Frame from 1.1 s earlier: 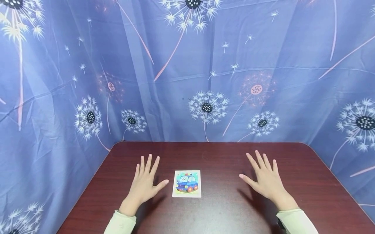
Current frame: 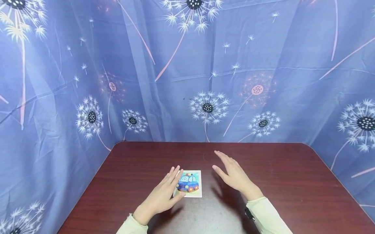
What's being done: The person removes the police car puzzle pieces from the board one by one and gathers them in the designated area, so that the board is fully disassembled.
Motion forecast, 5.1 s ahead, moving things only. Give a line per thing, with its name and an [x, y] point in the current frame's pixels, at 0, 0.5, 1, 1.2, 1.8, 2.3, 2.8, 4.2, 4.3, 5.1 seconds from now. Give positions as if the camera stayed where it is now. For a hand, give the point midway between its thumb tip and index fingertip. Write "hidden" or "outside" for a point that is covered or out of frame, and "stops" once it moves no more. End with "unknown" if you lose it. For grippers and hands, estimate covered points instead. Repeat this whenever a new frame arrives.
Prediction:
turquoise and white corner puzzle piece: [183, 175] [183, 175] [183, 175] [183, 175] [183, 175] [181, 176] [182, 176] [183, 175] [184, 174] [195, 168]
left hand: [185, 182] [192, 193] [192, 198] stops
right hand: [216, 160] [204, 160] [191, 164] [186, 166] [180, 173] [182, 177] [184, 178] [184, 173] [184, 172] [197, 165]

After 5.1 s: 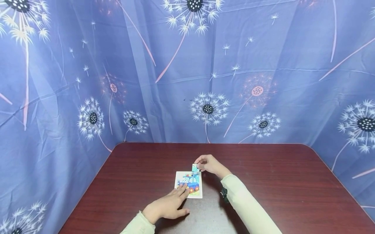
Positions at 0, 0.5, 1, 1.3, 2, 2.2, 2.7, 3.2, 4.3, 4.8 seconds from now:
turquoise and white corner puzzle piece: [195, 168] [207, 169] stops
right hand: [197, 166] [210, 166] [211, 167] [212, 168] [211, 168] [211, 170] [211, 169] [203, 166] [187, 179] [188, 178]

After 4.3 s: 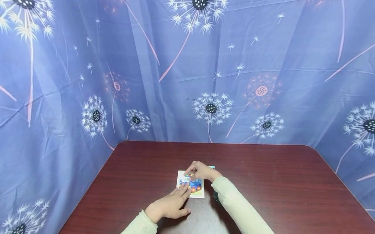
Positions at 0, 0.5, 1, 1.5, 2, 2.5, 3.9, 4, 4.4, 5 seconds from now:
edge puzzle piece with police siren: [189, 175] [189, 174] [190, 174] [190, 173] [193, 171] [199, 166] [223, 169] stops
right hand: [189, 178] [190, 177] [191, 174] [192, 173] [194, 171] [201, 164] [226, 167] stops

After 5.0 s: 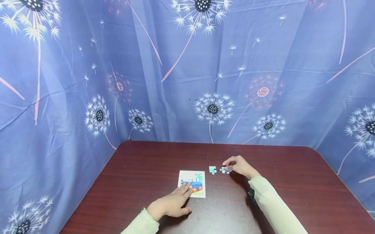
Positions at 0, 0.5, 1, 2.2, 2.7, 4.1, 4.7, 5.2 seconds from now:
turquoise corner puzzle piece: [200, 177] [200, 177] [200, 177] [200, 176] [200, 176] [208, 170] [220, 166] [231, 167]
right hand: [227, 167] [216, 164] [204, 167] [199, 180] [199, 178] [209, 168] [221, 164] [232, 165]

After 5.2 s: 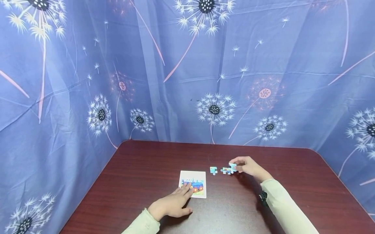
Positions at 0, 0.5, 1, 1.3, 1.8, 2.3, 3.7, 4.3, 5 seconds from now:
turquoise corner puzzle piece: [233, 168] [238, 172] stops
right hand: [233, 166] [240, 170] [240, 170] [241, 170] [242, 170] [233, 165] [188, 179] [187, 182] [187, 182]

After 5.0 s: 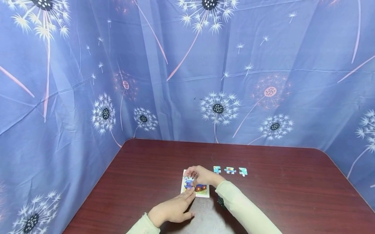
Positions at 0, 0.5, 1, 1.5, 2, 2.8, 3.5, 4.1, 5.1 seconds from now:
blue car hood puzzle piece: [189, 181] [190, 179] [198, 173] [209, 172] [217, 177] [218, 180] [218, 180] hidden hidden
right hand: [190, 182] [190, 177] [199, 170] [211, 170] [219, 174] [220, 178] [216, 174] [199, 178] [200, 180]

